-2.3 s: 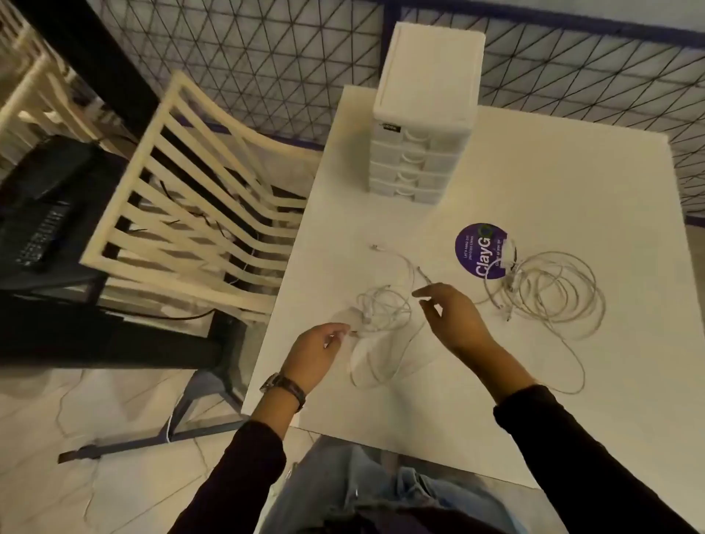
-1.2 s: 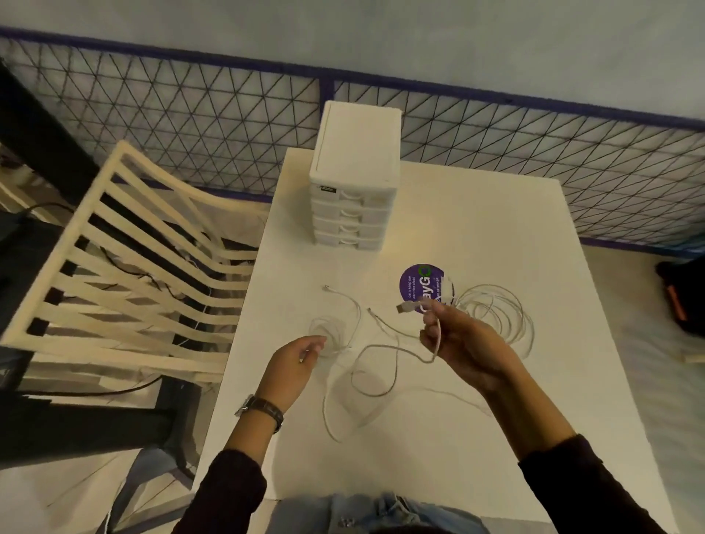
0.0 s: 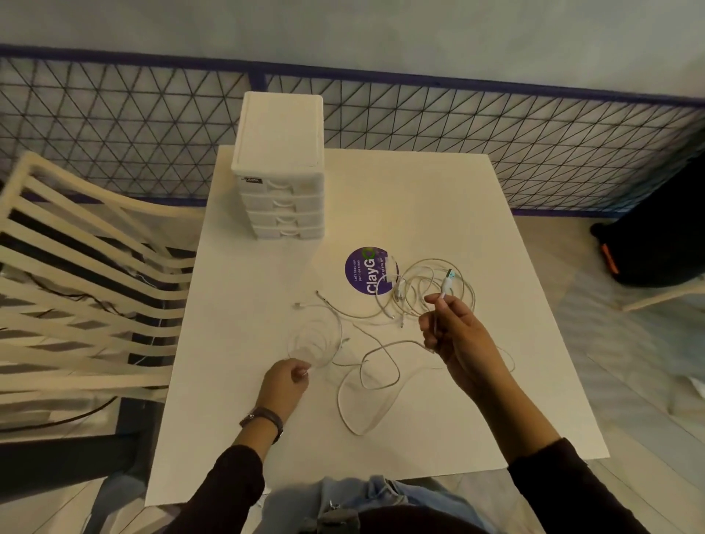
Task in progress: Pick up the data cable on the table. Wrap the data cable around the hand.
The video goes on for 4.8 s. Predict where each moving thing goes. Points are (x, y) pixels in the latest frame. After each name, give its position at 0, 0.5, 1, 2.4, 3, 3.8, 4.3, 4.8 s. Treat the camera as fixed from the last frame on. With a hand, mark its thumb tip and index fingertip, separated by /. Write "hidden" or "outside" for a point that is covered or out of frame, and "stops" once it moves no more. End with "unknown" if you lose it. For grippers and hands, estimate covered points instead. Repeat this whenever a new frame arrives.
bunch of white data cables: (383, 339) (366, 332) (376, 349) (348, 349) (366, 337) (382, 355) (380, 362) (373, 346)
left hand: (302, 375)/(308, 367) (248, 269)/(252, 261) (286, 285)/(295, 282) (305, 298)/(303, 288) (329, 296)/(326, 289) (372, 321)/(376, 296) (378, 317)/(392, 295) (343, 271)/(349, 253)
right hand: (438, 299)/(420, 302) (420, 299)/(414, 310) (386, 312)/(376, 320) (403, 291)/(389, 277) (415, 310)/(416, 303) (373, 337)/(373, 339) (374, 334)/(377, 333) (378, 330)/(385, 320)

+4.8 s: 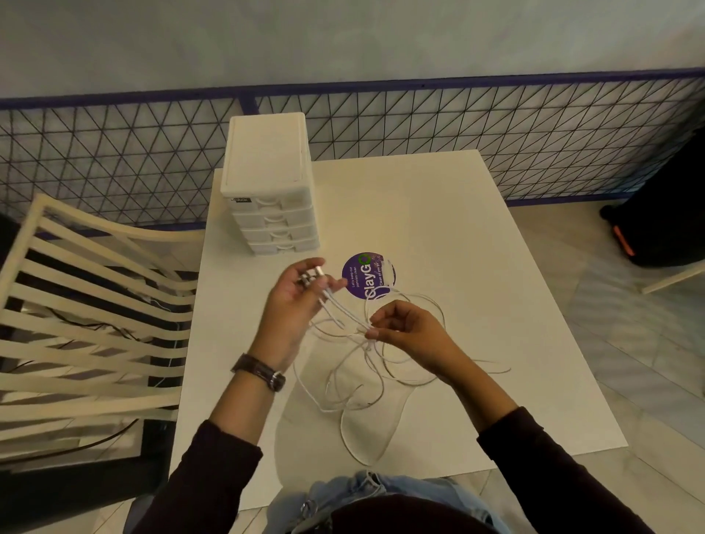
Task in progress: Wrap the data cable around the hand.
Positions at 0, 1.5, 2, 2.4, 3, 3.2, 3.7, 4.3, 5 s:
bunch of white data cables: (366, 350) (327, 340) (340, 340) (344, 345) (341, 356) (334, 356) (329, 356) (330, 355) (341, 369)
left hand: (325, 279)/(328, 262) (212, 312)/(211, 297) (192, 311)/(196, 299) (196, 312)/(197, 300) (209, 317)/(209, 307) (204, 324)/(203, 311) (193, 330)/(191, 316) (264, 292)/(266, 274) (324, 316)/(331, 295)
right hand: (367, 334)/(374, 324) (420, 339)/(416, 341) (470, 331)/(466, 331) (435, 386)/(432, 383) (380, 393)/(373, 388) (323, 411)/(306, 397) (310, 402)/(331, 404) (373, 308)/(348, 321) (345, 328)/(332, 330)

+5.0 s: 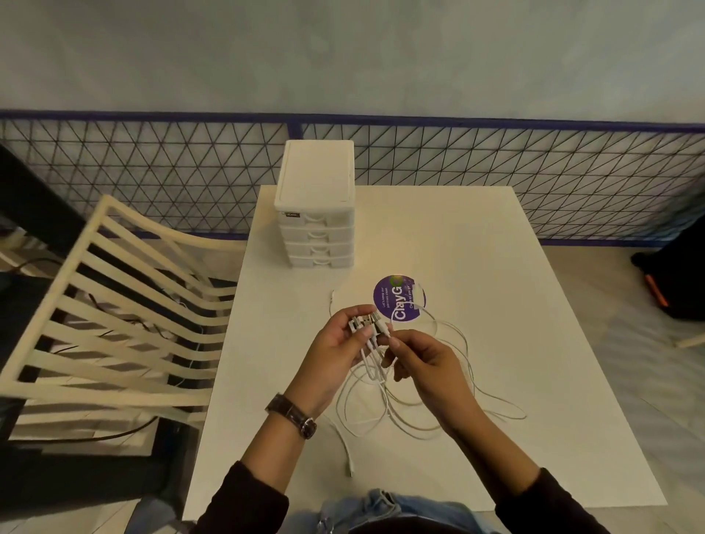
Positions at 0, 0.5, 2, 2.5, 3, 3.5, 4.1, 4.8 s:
bunch of white data cables: (383, 380) (385, 380) (347, 335) (387, 283) (397, 349) (399, 348) (400, 338) (407, 345)
left hand: (370, 327)/(378, 308) (378, 334)/(385, 307) (244, 290)/(244, 276) (192, 261)/(194, 246) (217, 302)/(218, 288) (204, 316)/(204, 302) (202, 312)/(197, 297) (224, 297)/(221, 281)
right hand: (390, 341)/(377, 341) (376, 342)/(371, 350) (360, 339)/(342, 340) (416, 273)/(412, 274) (422, 369)/(412, 346) (470, 379)/(469, 362) (477, 329)/(462, 323) (492, 426)/(486, 414)

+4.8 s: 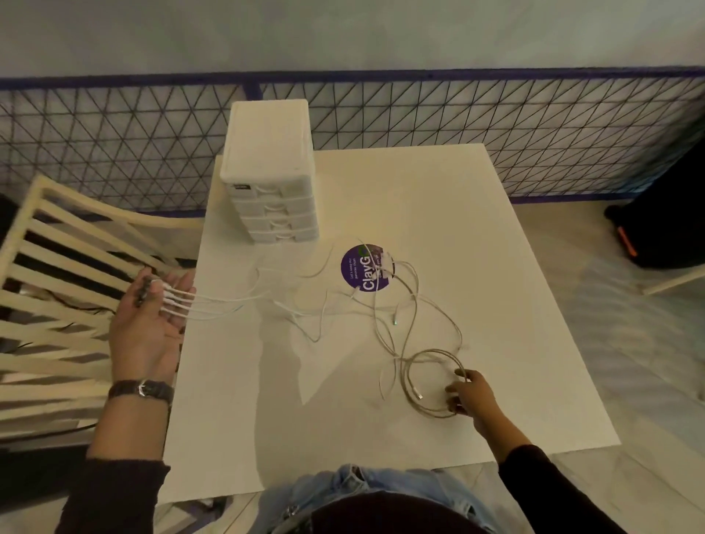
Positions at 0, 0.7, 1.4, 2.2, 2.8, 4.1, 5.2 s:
bunch of white data cables: (369, 317) (367, 320) (369, 314) (353, 330) (355, 323) (341, 329) (330, 328)
left hand: (159, 283)/(156, 266) (240, 284)/(242, 267) (302, 278)/(307, 258) (327, 285)/(327, 249) (340, 285)/(343, 263) (311, 254)/(319, 237) (320, 249)/(372, 263)
right hand: (459, 388)/(455, 376) (435, 404)/(424, 399) (397, 308)/(385, 300) (332, 296)/(325, 306) (329, 317)/(322, 326) (310, 322)/(299, 356) (305, 322)/(309, 366)

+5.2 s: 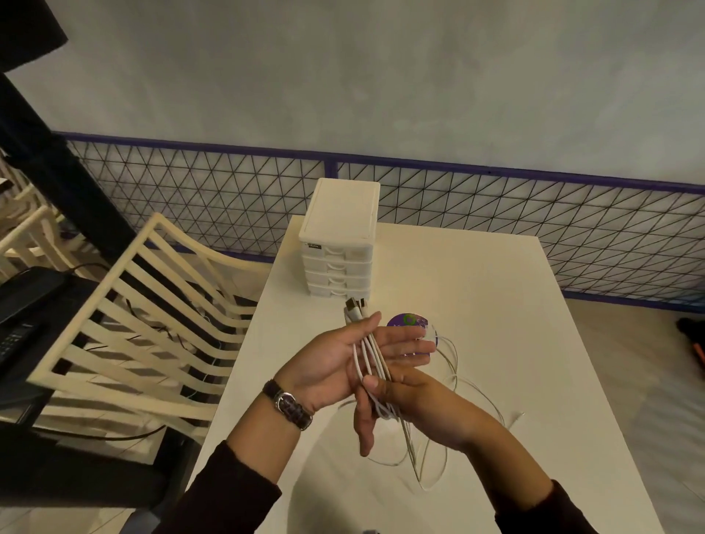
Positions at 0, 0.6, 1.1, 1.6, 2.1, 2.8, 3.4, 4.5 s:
bunch of white data cables: (382, 385) (383, 387) (401, 313) (445, 217) (443, 226) (455, 245) (455, 228) (420, 306)
left hand: (385, 313)/(427, 333) (376, 301)/(418, 324) (373, 172)/(407, 200) (341, 60)/(385, 85) (331, 77)/(370, 99) (285, 82)/(309, 85) (257, 137)/(273, 139) (353, 268)/(394, 298)
right hand: (362, 375)/(359, 416) (361, 370)/(345, 396) (386, 281)/(365, 317) (421, 189)/(414, 231) (441, 231)/(446, 268) (453, 244)/(458, 272) (465, 225)/(481, 250) (418, 245)/(410, 272)

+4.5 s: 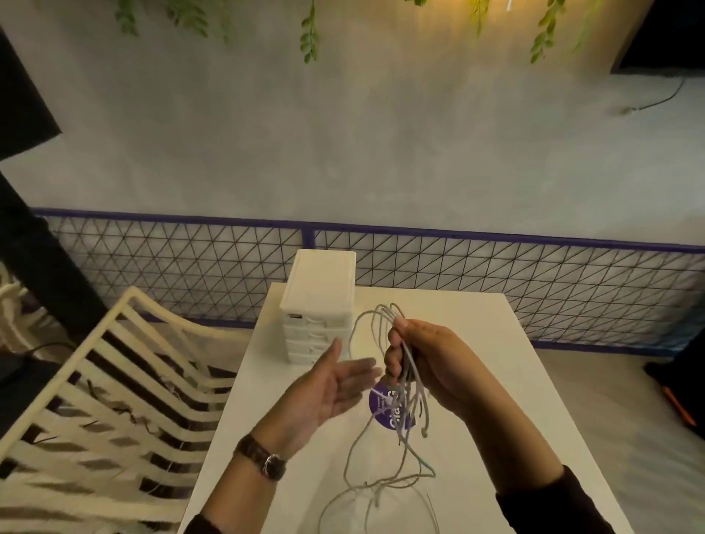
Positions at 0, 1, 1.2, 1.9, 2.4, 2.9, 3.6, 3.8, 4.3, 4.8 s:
bunch of white data cables: (401, 380) (360, 359) (360, 353) (371, 354) (291, 372) (330, 358) (344, 359) (354, 347) (387, 324) (406, 328)
left hand: (336, 344)/(376, 369) (322, 264)/(365, 266) (318, 259)/(351, 264) (279, 254)/(301, 251) (238, 269)/(252, 263) (327, 273)/(368, 291) (330, 260)/(365, 292) (330, 257)/(364, 288) (345, 235)/(376, 253) (358, 223)/(390, 242)
right hand: (394, 321)/(390, 348) (369, 368)/(357, 382) (377, 369)/(373, 378) (439, 376)/(431, 376) (481, 360)/(474, 344) (376, 312)/(358, 326) (333, 336)/(326, 363) (345, 348)/(337, 374) (385, 331)/(381, 348) (410, 333)/(392, 342)

